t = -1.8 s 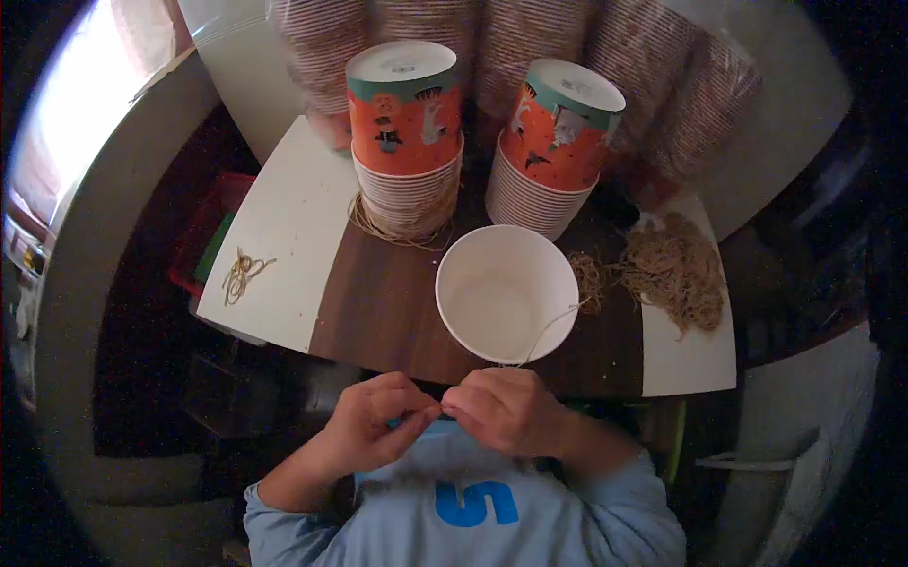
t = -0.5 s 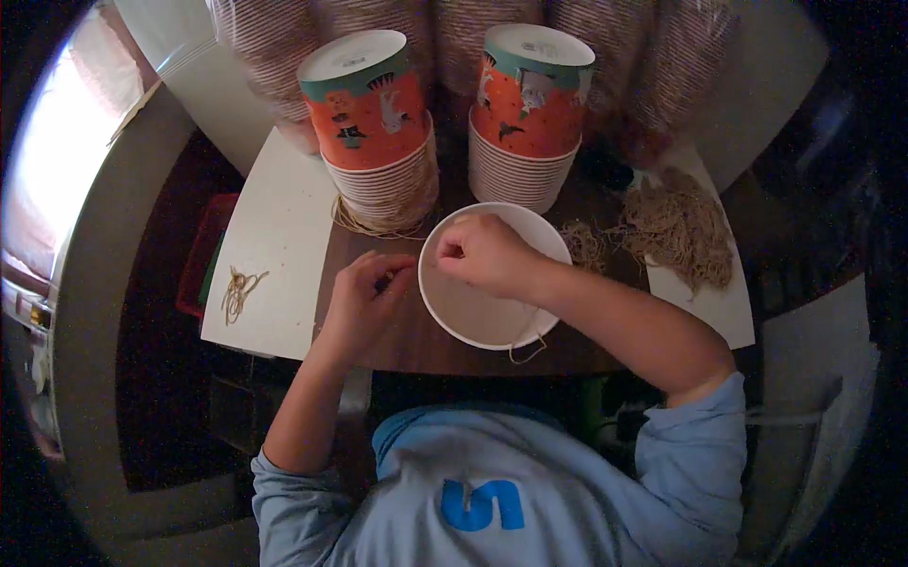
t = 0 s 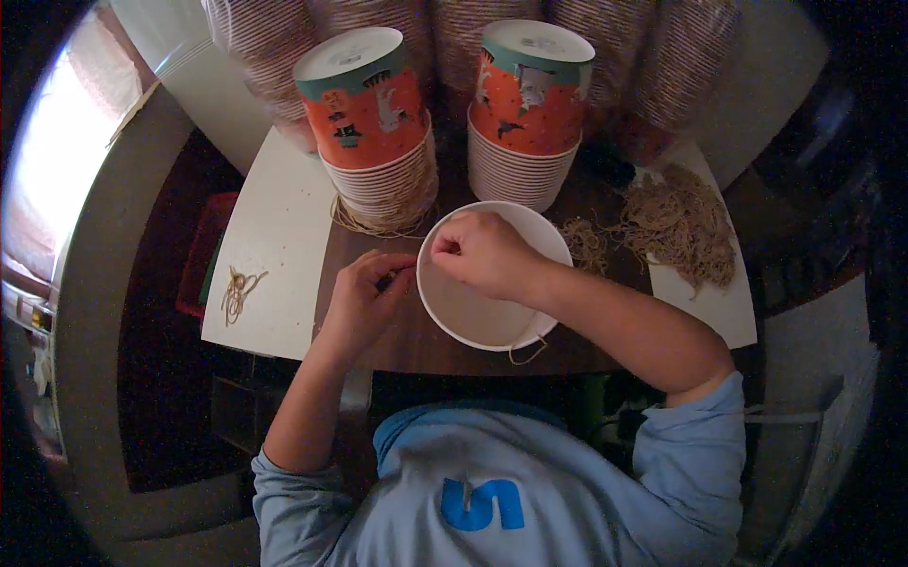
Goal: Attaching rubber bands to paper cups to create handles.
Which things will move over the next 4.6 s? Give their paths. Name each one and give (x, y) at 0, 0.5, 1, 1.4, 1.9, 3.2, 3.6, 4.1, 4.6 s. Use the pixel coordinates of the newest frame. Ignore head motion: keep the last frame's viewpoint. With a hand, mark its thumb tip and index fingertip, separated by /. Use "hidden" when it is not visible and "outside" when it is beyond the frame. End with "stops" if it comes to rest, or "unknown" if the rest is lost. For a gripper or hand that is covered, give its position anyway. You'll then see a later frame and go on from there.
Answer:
orange Halloween paper cup: (494, 281) (493, 281) (495, 282) (500, 293) (492, 278) (480, 286) (478, 287) (453, 286) (423, 286)
tan handle string: (529, 344) (529, 345) (528, 346) (547, 345) (438, 364) (433, 354) (440, 361) (443, 365) (430, 365)
left hand: (409, 275)/(413, 261) (408, 276)/(413, 261) (413, 275)/(417, 258) (417, 309)/(419, 302) (417, 395)/(422, 390) (431, 375)/(431, 368) (424, 373)/(421, 363) (438, 376)/(431, 371) (432, 377)/(424, 373)
right hand: (440, 258)/(442, 255) (440, 259)/(442, 256) (435, 264)/(434, 261) (439, 311)/(437, 276) (499, 360)/(501, 340) (459, 370)/(445, 346) (466, 370)/(468, 364) (464, 381)/(463, 362) (448, 366)/(437, 363)

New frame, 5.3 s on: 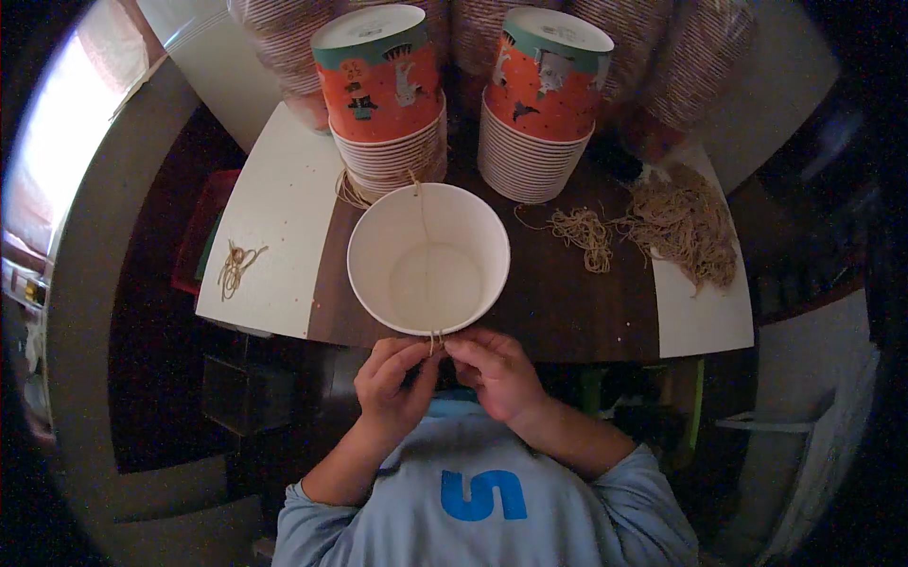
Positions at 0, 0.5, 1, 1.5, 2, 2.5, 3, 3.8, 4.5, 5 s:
orange Halloween paper cup: (428, 259) (423, 259) (408, 262) (401, 268) (400, 274) (392, 273) (403, 295) (419, 302) (259, 35) (382, 73)
tan handle string: (430, 305) (429, 312) (423, 332) (382, 301) (378, 254) (367, 250) (442, 362) (409, 228) hidden hidden
left hand: (432, 356)/(429, 343) (433, 359)/(427, 353) (423, 356)/(420, 353) (410, 368)/(406, 357) (420, 355)/(416, 330) (416, 348)/(420, 343) (426, 366)/(428, 365) (465, 415)/(464, 409) (283, 141)/(209, 62) (394, 123)/(336, 87)
right hand: (454, 341)/(444, 337) (449, 340)/(436, 331) (459, 325)/(461, 319) (440, 360)/(440, 338) (450, 352)/(451, 333) (441, 347)/(444, 330) (454, 361)/(458, 356) (468, 230)/(466, 202) (396, 54)/outside (413, 115)/(446, 63)

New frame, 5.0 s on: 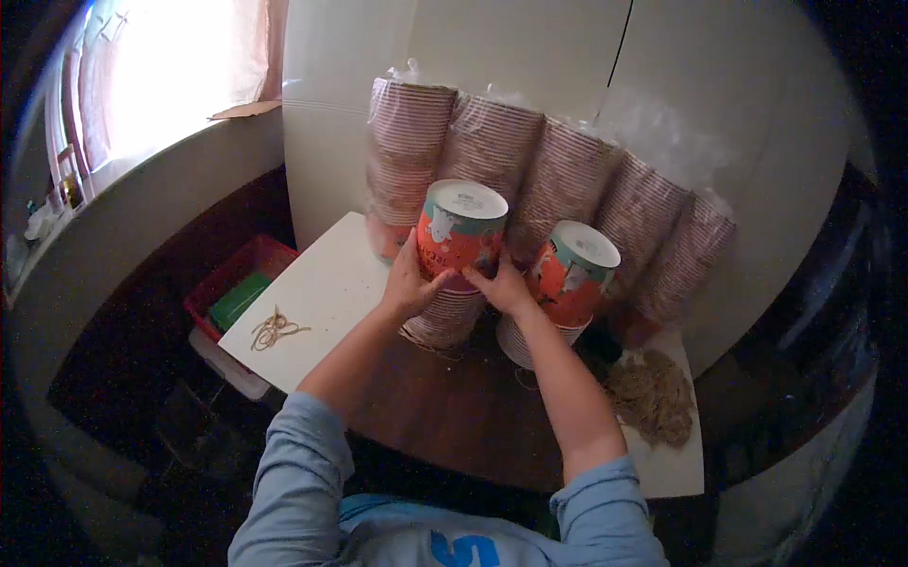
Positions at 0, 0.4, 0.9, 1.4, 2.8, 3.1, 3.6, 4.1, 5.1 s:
orange Halloween paper cup: (573, 274) (566, 271) (605, 214) (530, 376) (453, 385) stops
tan handle string: hidden hidden hidden hidden (579, 395) (541, 368) (496, 426) (460, 467) (445, 481)
left hand: (452, 271)/(416, 225) (435, 385)/(426, 344) (433, 392)/(431, 361) (478, 439)/(473, 400) (570, 409)/(565, 409) (499, 358)/(503, 379) (488, 475)/(490, 490) (429, 475)/(449, 487) (427, 474)/(443, 484)
right hand: (467, 269)/(498, 234) (568, 274)/(585, 250) (644, 214)/(657, 199) (591, 385)/(575, 379) (593, 385)/(592, 387) (590, 406)/(595, 403) (485, 504)/(479, 442) (469, 464)/(471, 459) (454, 482)/(454, 474)

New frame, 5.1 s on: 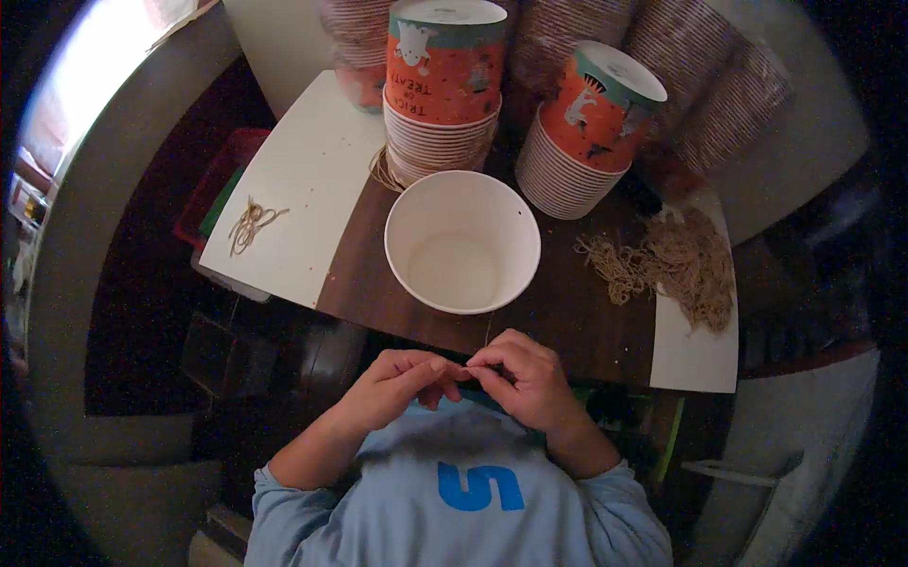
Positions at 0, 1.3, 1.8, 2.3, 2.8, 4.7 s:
orange Halloween paper cup: (463, 242) (465, 243) (497, 283) (496, 303) (498, 304) (514, 253)
tan handle string: (467, 370) (553, 331) (695, 188) (582, 263) (571, 260) (453, 328)
left hand: (444, 364)/(465, 373) (499, 195)/(518, 175) (437, 258)/(442, 234) (413, 260)/(426, 254) (424, 258)/(431, 255) (436, 359)/(435, 352)
right hand: (477, 370)/(477, 361) (567, 284)/(571, 278) (773, 169)/(776, 168) (471, 274)/(475, 272) (459, 265)/(464, 265) (453, 360)/(456, 356)

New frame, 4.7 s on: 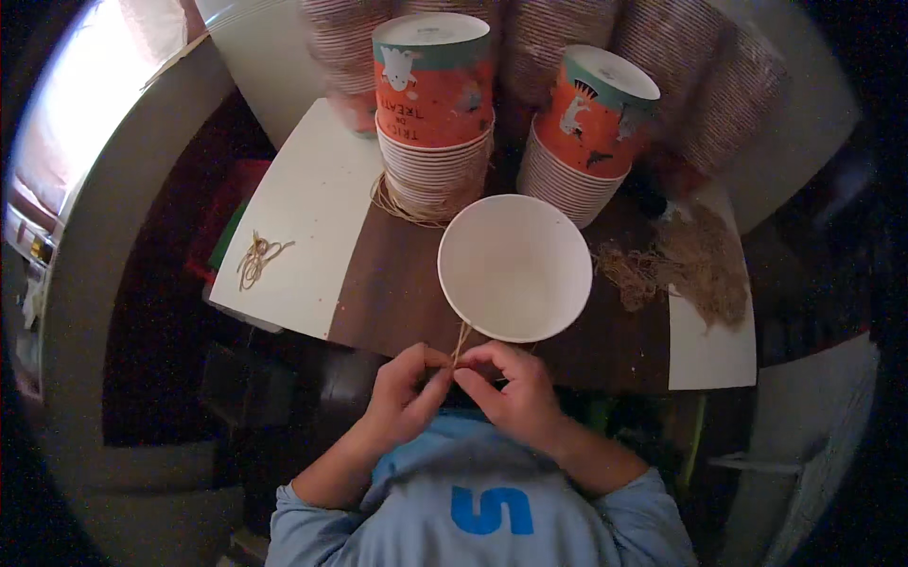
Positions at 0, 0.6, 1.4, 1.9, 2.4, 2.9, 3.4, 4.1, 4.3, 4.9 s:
orange Halloween paper cup: (514, 268) (505, 266) (490, 259) (449, 263) (441, 270) (442, 268) (444, 268) (441, 265) (442, 266) (430, 275)
tan handle string: (461, 344) (489, 352) (471, 345) (458, 353) (457, 356) (457, 351) (457, 355) (456, 351) (454, 351) (457, 359)
left hand: (448, 374)/(447, 368) (466, 373)/(487, 340) (471, 347)/(469, 343) (449, 351)/(455, 352) (453, 359)/(446, 357) (455, 361)/(452, 351) (445, 361)/(446, 349) (447, 364)/(445, 356) (439, 359)/(433, 354) (444, 381)/(452, 372)
right hand: (464, 373)/(466, 369) (484, 377)/(489, 369) (489, 348)/(491, 335) (470, 352)/(455, 342) (476, 347)/(461, 340) (472, 346)/(458, 341) (470, 349)/(458, 342) (472, 340)/(458, 338) (475, 339)/(464, 336) (493, 342)/(500, 323)

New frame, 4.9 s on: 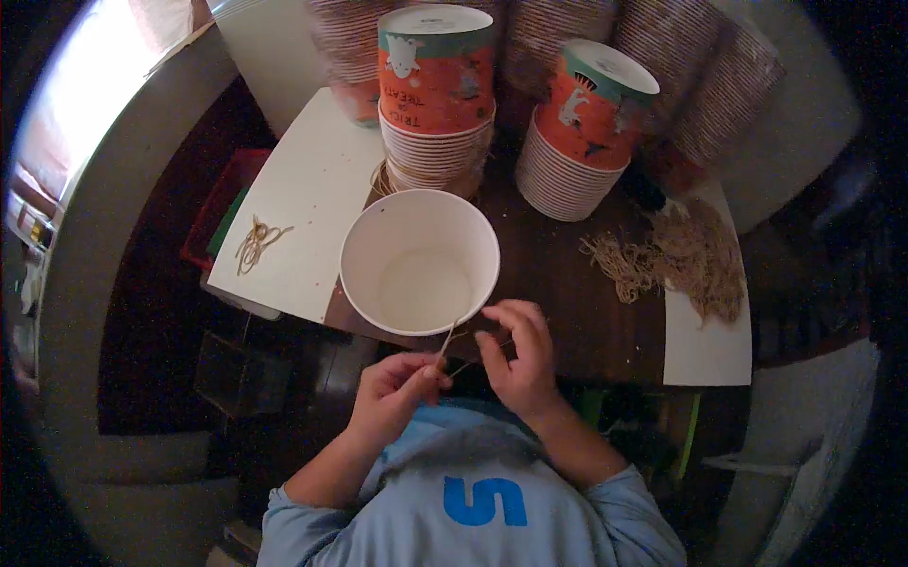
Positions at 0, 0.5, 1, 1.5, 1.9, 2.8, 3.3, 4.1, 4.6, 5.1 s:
orange Halloween paper cup: (420, 262) (425, 263) (506, 260) (513, 254) (513, 254) (513, 254) (513, 254) (524, 265) stops
tan handle string: (445, 347) (469, 375) (460, 337) (574, 308) (457, 327) (451, 337) (458, 338) (534, 311) (540, 326) (541, 325)
left hand: (432, 370)/(440, 360) (458, 422)/(465, 418) (333, 378)/(340, 381) (446, 303)/(465, 326) (430, 324)/(448, 352) (443, 339)/(453, 356) (450, 343)/(456, 350) (425, 260)/(446, 228) (442, 230)/(449, 216) (439, 232)/(452, 218)
right hand: (482, 331)/(490, 313) (466, 338)/(463, 326) (587, 299)/(586, 288) (428, 355)/(426, 281) (501, 288)/(504, 285) (461, 352)/(458, 330) (468, 347)/(471, 334) (479, 255)/(481, 261) (474, 229)/(480, 238) (469, 230)/(473, 239)

